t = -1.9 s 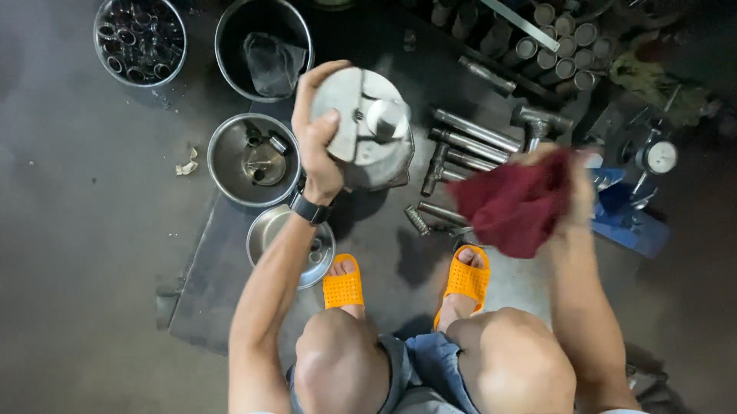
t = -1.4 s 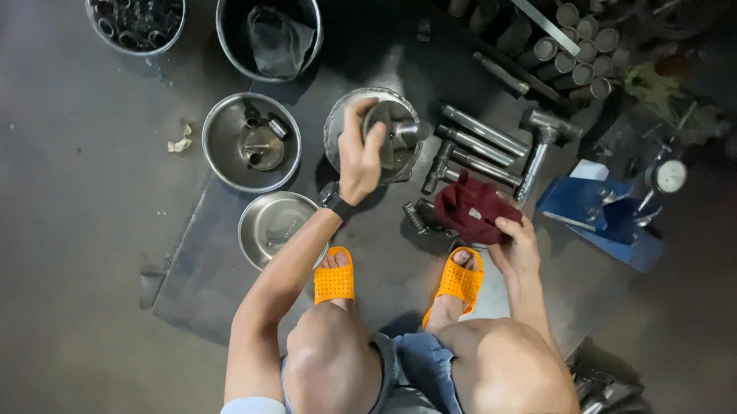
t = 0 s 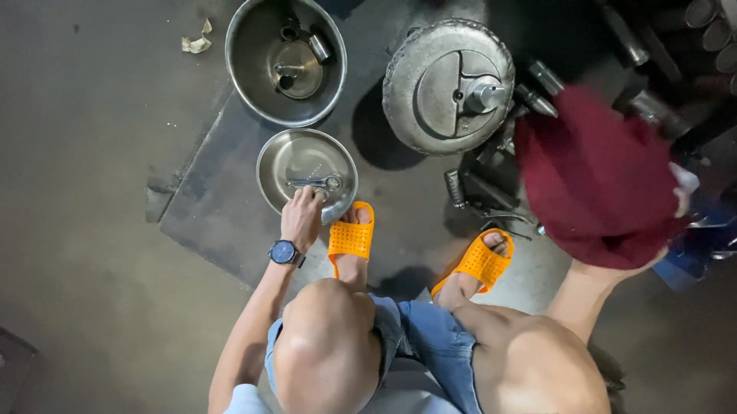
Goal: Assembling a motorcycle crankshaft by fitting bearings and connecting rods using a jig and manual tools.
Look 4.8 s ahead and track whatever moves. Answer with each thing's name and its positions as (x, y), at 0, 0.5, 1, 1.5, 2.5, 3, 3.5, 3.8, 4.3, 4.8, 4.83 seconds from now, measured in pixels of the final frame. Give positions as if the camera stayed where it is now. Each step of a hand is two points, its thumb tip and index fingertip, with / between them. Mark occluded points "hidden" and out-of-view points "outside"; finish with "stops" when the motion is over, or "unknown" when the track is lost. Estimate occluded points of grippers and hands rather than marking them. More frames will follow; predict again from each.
dark red rag: (599, 178) (562, 202) (552, 200) (541, 199) (586, 178) (596, 201) (550, 207) (606, 223) (673, 170) (532, 33) (516, 13)
steel connecting rod: (313, 183) (311, 168) (325, 176) (329, 167) (520, 180) (557, 239) (487, 185) (489, 141) (506, 117) (546, 82) (540, 74)
left hand: (316, 205)/(320, 203) (316, 178)/(312, 165) (328, 181)/(333, 166) (342, 166)/(332, 166) (547, 186)/(547, 178) (578, 221)/(580, 223) (505, 167)/(505, 161) (480, 142)/(498, 106) (496, 138)/(481, 128) (515, 111)/(473, 128) (508, 100)/(466, 124)
right hand: (598, 251)/(604, 228) (582, 277)/(591, 259) (561, 282)/(570, 265) (529, 225)/(541, 204) (553, 182)/(567, 179) (611, 191)/(567, 190) (564, 182)/(554, 177) (587, 195)/(595, 180) (611, 170)/(692, 133) (552, 43)/(565, 26) (544, 30)/(558, 11)

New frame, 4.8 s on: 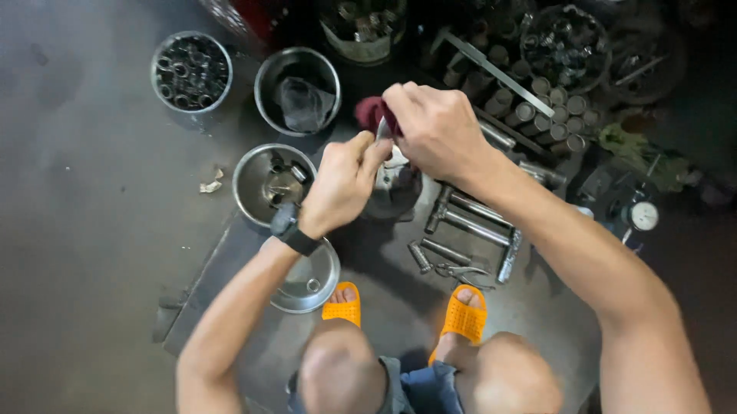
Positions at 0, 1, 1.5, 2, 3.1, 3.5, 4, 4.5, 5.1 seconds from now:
dark red rag: (374, 115) (235, 133) (215, 115) (268, 74) (303, 102) stops
steel connecting rod: (381, 131) (262, 138) (210, 141) (245, 195) (434, 135) (417, 178) (418, 179) (417, 176) (421, 172)
left hand: (382, 149)/(372, 168) (271, 184)/(254, 193) (213, 153)/(226, 152) (240, 208)/(250, 207) (399, 208)/(401, 195) (415, 198)/(396, 144) (415, 185)/(407, 159) (417, 185)/(406, 157) (406, 205)/(394, 163)
right hand: (392, 120)/(390, 111) (230, 152)/(232, 113) (203, 98)/(202, 83) (239, 17)/(248, 23) (431, 142)/(415, 139) (418, 183)/(415, 167) (418, 183)/(417, 165) (430, 179)/(414, 160) (415, 180)/(418, 160)

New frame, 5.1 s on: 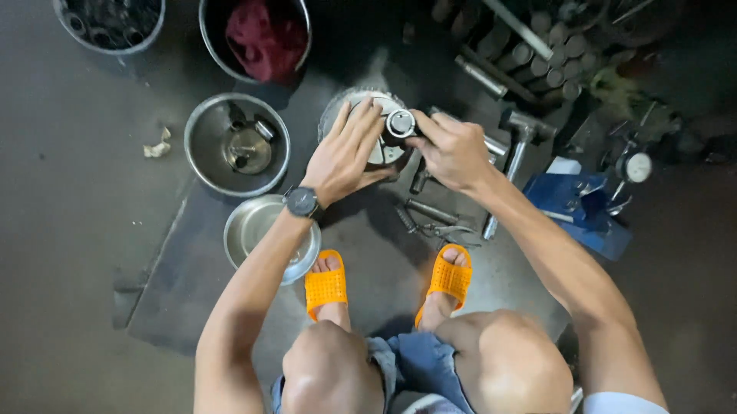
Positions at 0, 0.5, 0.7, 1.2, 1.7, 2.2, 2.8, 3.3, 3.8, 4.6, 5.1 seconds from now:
steel crankshaft half with crank pin: (380, 136) (441, 196) (417, 191) (453, 191) (453, 181) (446, 176) (353, 154) (250, 130) (321, 134) (339, 188) (348, 179)
steel connecting rod: (416, 130) (471, 131) (513, 118) (490, 102) (482, 108) (460, 118) (369, 106) (305, 130) (329, 139) (366, 151) (379, 147)
left hand: (398, 169)/(385, 120) (404, 239)/(444, 209) (366, 207)/(407, 199) (494, 205)/(481, 168) (490, 199)/(473, 161) (486, 198)/(459, 153) (319, 109)/(357, 104) (175, 154)/(198, 125) (274, 129)/(276, 115) (341, 160)/(350, 147) (336, 177)/(322, 143)
right hand: (408, 140)/(412, 116) (447, 14)/(421, 100) outside/(626, 54) (648, 170)/(515, 149) (609, 122)/(507, 145) (562, 92)/(490, 129) (351, 213)/(361, 184) (341, 158)/(315, 127) (265, 272)/(225, 281) (329, 79)/(297, 59) (343, 84)/(310, 44)

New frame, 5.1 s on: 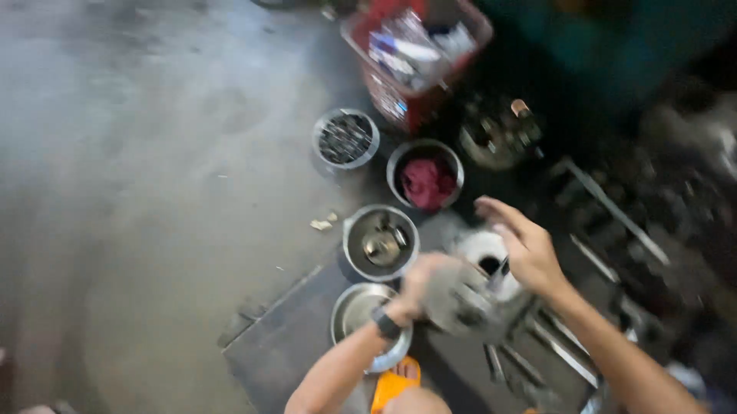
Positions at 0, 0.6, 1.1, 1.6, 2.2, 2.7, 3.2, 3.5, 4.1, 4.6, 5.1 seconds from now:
steel crankshaft half with crank pin: (458, 298) (461, 272) (464, 254) (425, 258) (465, 299) (467, 273) (423, 269) (459, 285) (414, 301) (453, 307) (475, 291)
steel connecting rod: (497, 279) hidden hidden hidden hidden hidden hidden hidden (463, 300) hidden hidden
left hand: (455, 290)/(452, 261) (446, 243)/(457, 235) (438, 234)/(441, 225) (398, 243)/(405, 237) (448, 281)/(453, 265) (426, 263)/(433, 256) (417, 261)/(402, 246) (420, 272)/(421, 263) (425, 263)/(446, 271) (434, 277)/(450, 274) (447, 283)/(464, 276)
right hand: (494, 228)/(481, 200) (411, 310)/(375, 240) (406, 328)/(362, 309) (429, 353)/(401, 335) (428, 235)/(411, 200) (397, 326)/(347, 302) (418, 348)/(390, 347) (384, 326)/(350, 315) (431, 288)/(407, 275) (391, 308)/(372, 291) (419, 308)/(368, 277)

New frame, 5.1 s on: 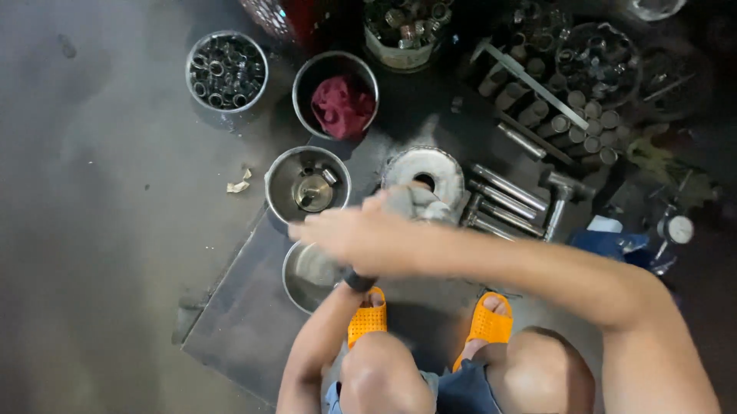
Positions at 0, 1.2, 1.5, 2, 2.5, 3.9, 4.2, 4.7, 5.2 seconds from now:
steel crankshaft half with crank pin: (412, 209) hidden hidden outside (449, 190) (427, 184) stops
steel connecting rod: hidden hidden hidden hidden (496, 188) (453, 150) stops
large steel-handled hammer: (557, 210) (557, 210) (557, 210) (557, 210) (557, 210) (565, 220) (549, 204) (500, 174) (529, 171)
right hand: (360, 244)/(293, 230) (422, 209)/(408, 194) (420, 223)/(407, 206) (432, 225)/(418, 210) (453, 208)/(493, 165) (566, 202)/(595, 181) (547, 188)/(546, 182) (489, 172)/(481, 196) (524, 176)/(520, 176)

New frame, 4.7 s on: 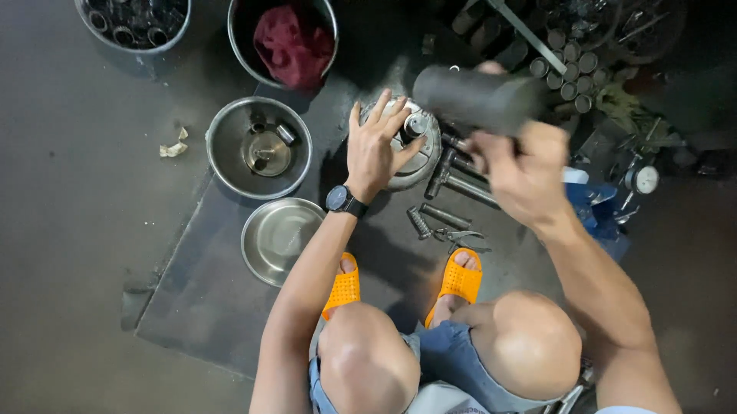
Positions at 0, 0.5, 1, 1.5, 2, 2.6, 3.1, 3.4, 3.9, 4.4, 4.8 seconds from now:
steel crankshaft half with crank pin: (401, 140) (401, 140) (401, 140) (395, 148) (395, 142) (355, 188) (382, 194) (359, 176) (341, 187) (339, 173) (359, 159)
steel connecting rod: (419, 115) (419, 115) (419, 115) (421, 110) (451, 129) (411, 187) (402, 190) (398, 192) (395, 184) (393, 176) (391, 171)
large steel-handled hammer: (493, 129) (511, 123) (532, 169) (530, 175) stops
left hand: (425, 140)/(410, 114) (417, 142)/(408, 111) (426, 138)/(416, 108) (384, 139)/(375, 102) (338, 124)/(380, 97) (304, 161)/(342, 166) (317, 161)/(326, 160) (317, 154)/(331, 152) (292, 156)/(314, 151) (299, 148)/(312, 144) (318, 151)/(320, 138)
right hand: (478, 126)/(468, 154) (508, 129)/(504, 129) (534, 159)/(553, 144) (400, 156)/(403, 117) (426, 145)/(439, 116) (470, 224)/(442, 163) (443, 106)/(421, 65) (394, 307)/(353, 302) (394, 259)/(380, 232) (394, 257)/(370, 260) (365, 321)/(308, 289)

